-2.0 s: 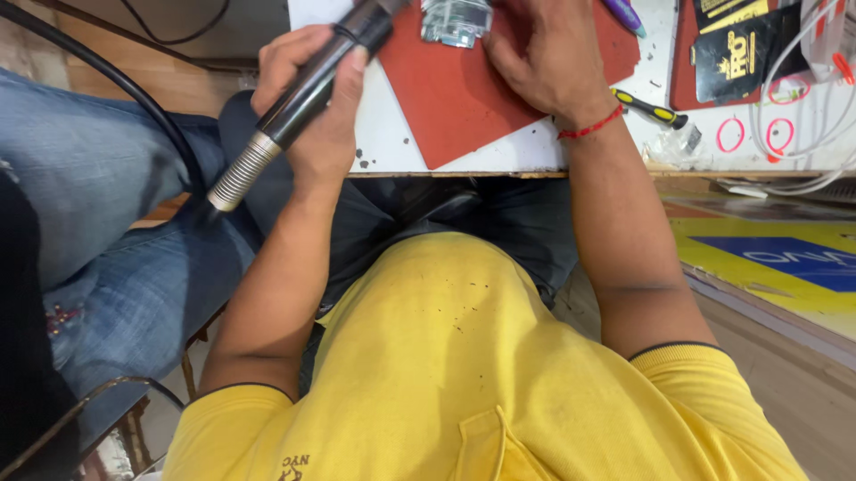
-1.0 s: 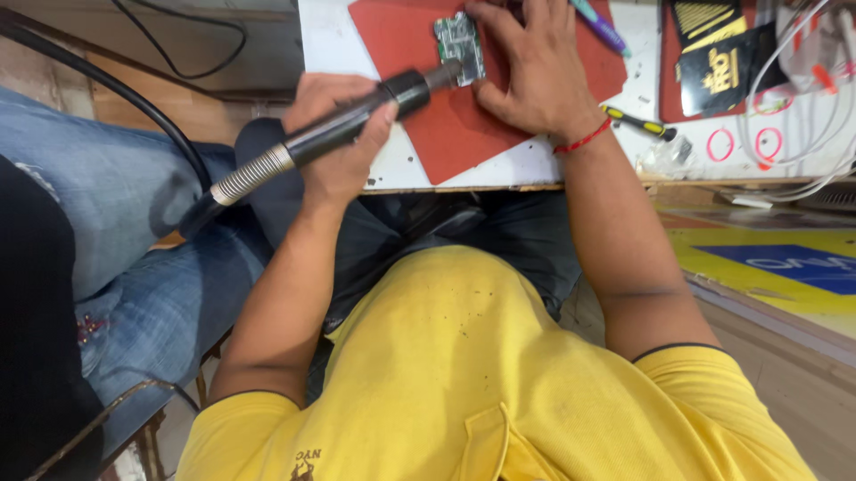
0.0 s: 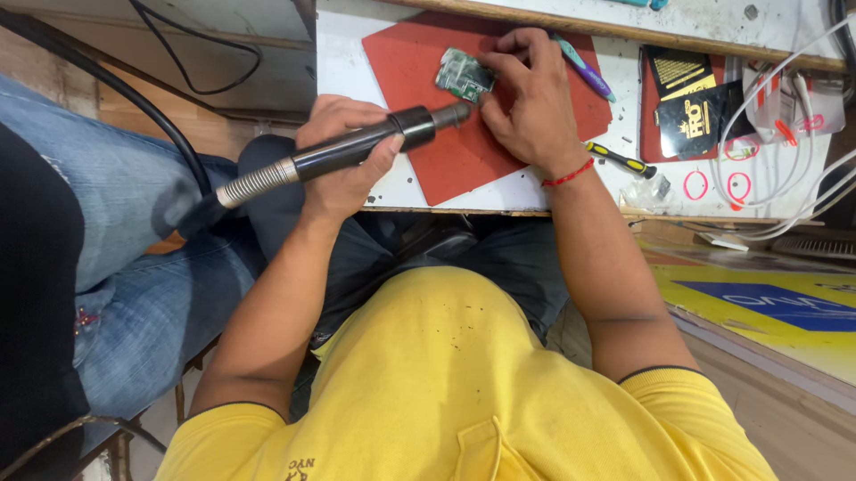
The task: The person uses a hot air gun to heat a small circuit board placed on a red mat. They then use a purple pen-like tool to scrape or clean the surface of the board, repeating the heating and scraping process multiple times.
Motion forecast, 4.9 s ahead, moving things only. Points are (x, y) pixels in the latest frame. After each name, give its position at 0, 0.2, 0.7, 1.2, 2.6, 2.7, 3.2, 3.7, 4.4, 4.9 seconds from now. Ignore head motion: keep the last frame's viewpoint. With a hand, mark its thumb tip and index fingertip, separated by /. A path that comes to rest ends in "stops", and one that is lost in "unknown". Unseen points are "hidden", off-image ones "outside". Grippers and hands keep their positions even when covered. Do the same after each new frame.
black hot air gun: (341, 152) (333, 140) (338, 143) (351, 148) (338, 144) (327, 132) (340, 140) (327, 142) (331, 139) (319, 143)
small green circuit board: (465, 76) (462, 80) (460, 71) (452, 84) (458, 73) (458, 76) (451, 87) (460, 78) (451, 90) (454, 79)
left hand: (393, 129)/(375, 116) (387, 119)/(366, 109) (394, 121)/(373, 105) (405, 131)/(383, 112) (391, 122)/(368, 107) (388, 118)/(367, 101) (398, 126)/(375, 110) (383, 120)/(360, 104) (390, 122)/(371, 112) (372, 117)/(353, 108)
right hand: (488, 95)/(485, 57) (496, 89)/(480, 52) (492, 82)/(487, 44) (484, 91)/(477, 57) (489, 81)/(481, 49) (487, 83)/(478, 50) (482, 92)/(477, 58) (485, 93)/(485, 58) (480, 102)/(477, 66) (459, 116)/(488, 82)

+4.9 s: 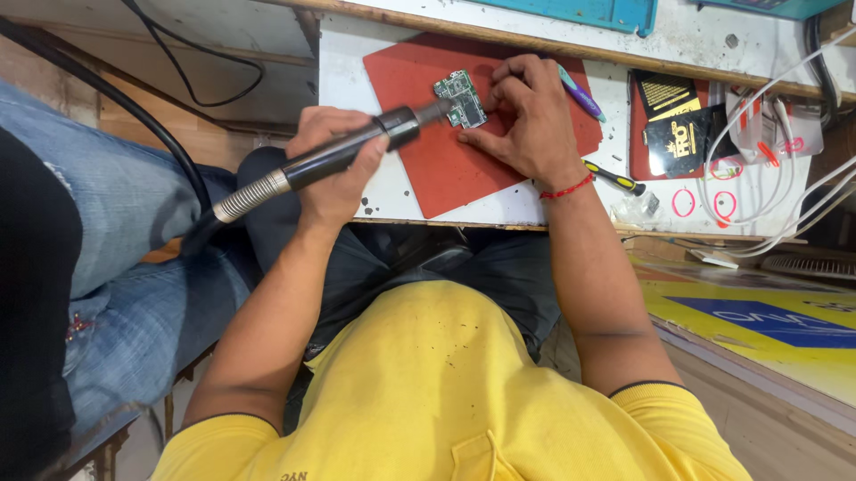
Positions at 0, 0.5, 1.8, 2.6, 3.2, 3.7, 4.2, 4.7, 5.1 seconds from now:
black hot air gun: (329, 158) (338, 164) (324, 138) (331, 155) (340, 160) (319, 158) (331, 157) stops
right hand: (464, 135)/(493, 104) (495, 119)/(480, 85) (476, 118)/(480, 68) (481, 129)/(473, 94) (495, 132)/(482, 98) (491, 129)/(483, 95) (481, 125)/(478, 88) (485, 121)/(479, 86) (490, 122)/(477, 85)

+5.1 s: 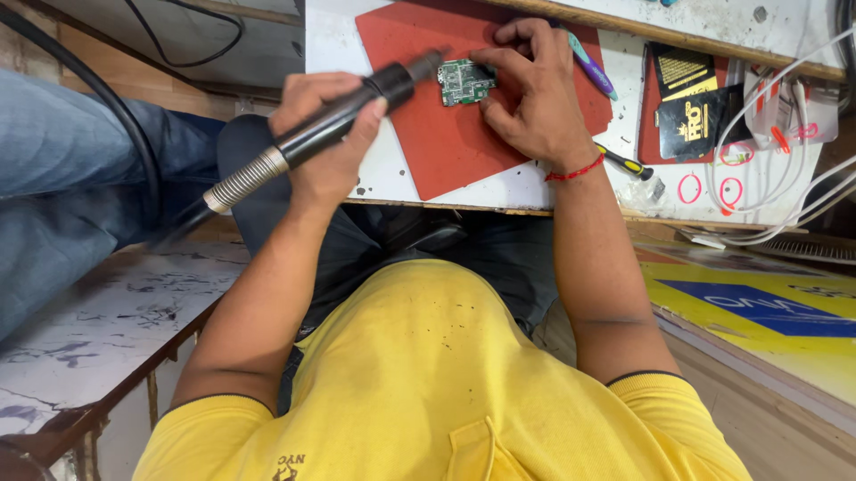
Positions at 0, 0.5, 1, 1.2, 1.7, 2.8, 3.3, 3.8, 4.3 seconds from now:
right hand: (491, 100)/(479, 60) (498, 97)/(486, 61) (496, 91)/(493, 58) (494, 85)/(498, 52) (498, 83)/(498, 51) (473, 99)/(485, 44) (488, 94)/(486, 45) (497, 92)/(491, 44) (498, 99)/(492, 52)

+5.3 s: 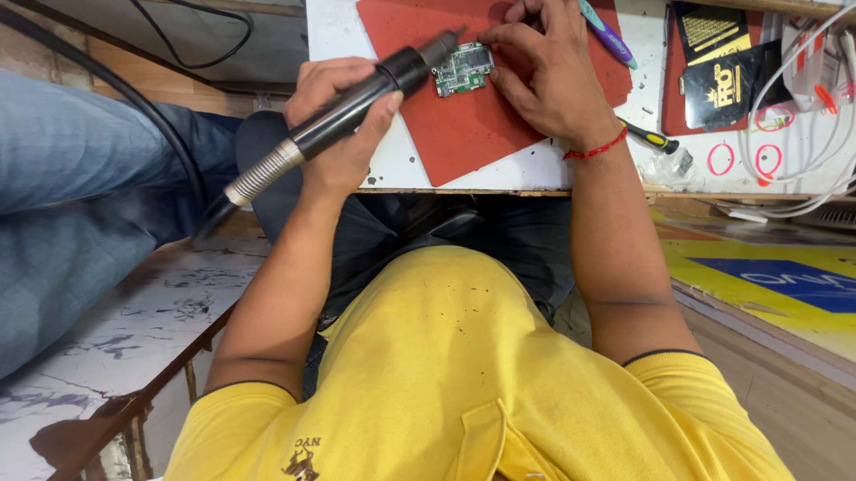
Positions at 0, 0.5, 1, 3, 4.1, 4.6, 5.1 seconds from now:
small green circuit board: (463, 68) (471, 52) (466, 54) (445, 81) (445, 81) (445, 81) (484, 75)
left hand: (402, 106)/(377, 85) (393, 106)/(368, 89) (389, 103)/(366, 89) outside/(318, 9) (365, 316)/(373, 271) (395, 280)/(378, 233) (479, 101)/(462, 49)
right hand: (498, 74)/(492, 47) (506, 61)/(502, 31) (498, 68)/(499, 36) (467, 169)/(487, 123) (478, 240)/(482, 206) (515, 199)/(517, 170) (594, 56)/(606, 25)

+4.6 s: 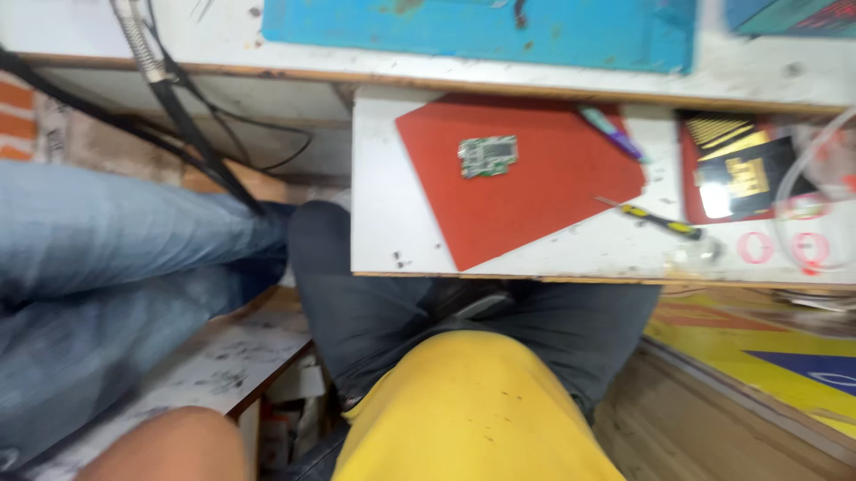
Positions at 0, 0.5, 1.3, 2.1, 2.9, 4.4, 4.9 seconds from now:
small green circuit board: (488, 156) (506, 171) (501, 163) (484, 180) (484, 171) (473, 168) (486, 165)
purple and teal toothbrush: (610, 131) (607, 129) (511, 196) outside (639, 152) (502, 205) (546, 172)
left hand: (414, 372)/(398, 330) (496, 191)/(478, 150) (491, 191)/(474, 153) (480, 202)/(458, 168) (477, 202)/(455, 168) (462, 203)/(448, 166) (468, 202)/(454, 164)
right hand: (538, 276)/(538, 249) (601, 145)/(609, 119) (543, 237)/(522, 193) outside (623, 180)/(628, 126) (524, 237)/(493, 195) (566, 219)/(543, 182)

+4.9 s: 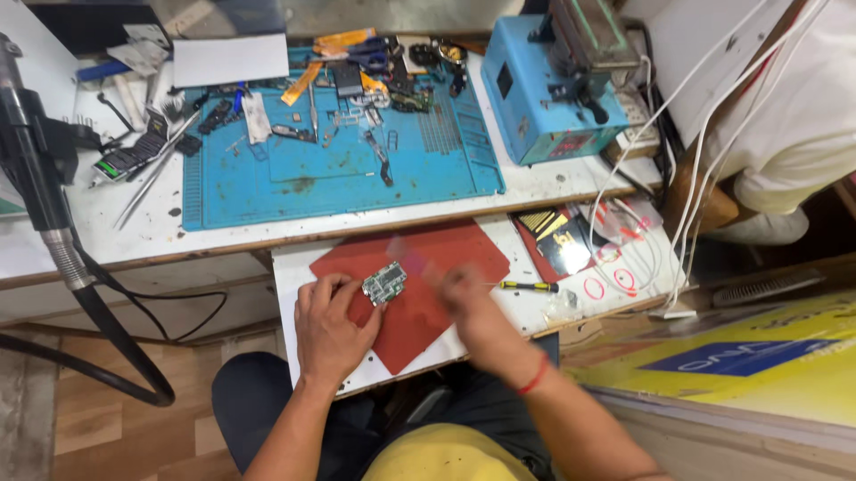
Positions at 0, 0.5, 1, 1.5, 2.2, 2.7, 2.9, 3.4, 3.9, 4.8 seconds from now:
purple and teal toothbrush: (433, 277) (422, 296) (412, 315) (399, 312) (540, 128) (402, 312) (411, 304) (487, 229) (455, 260) (400, 315)

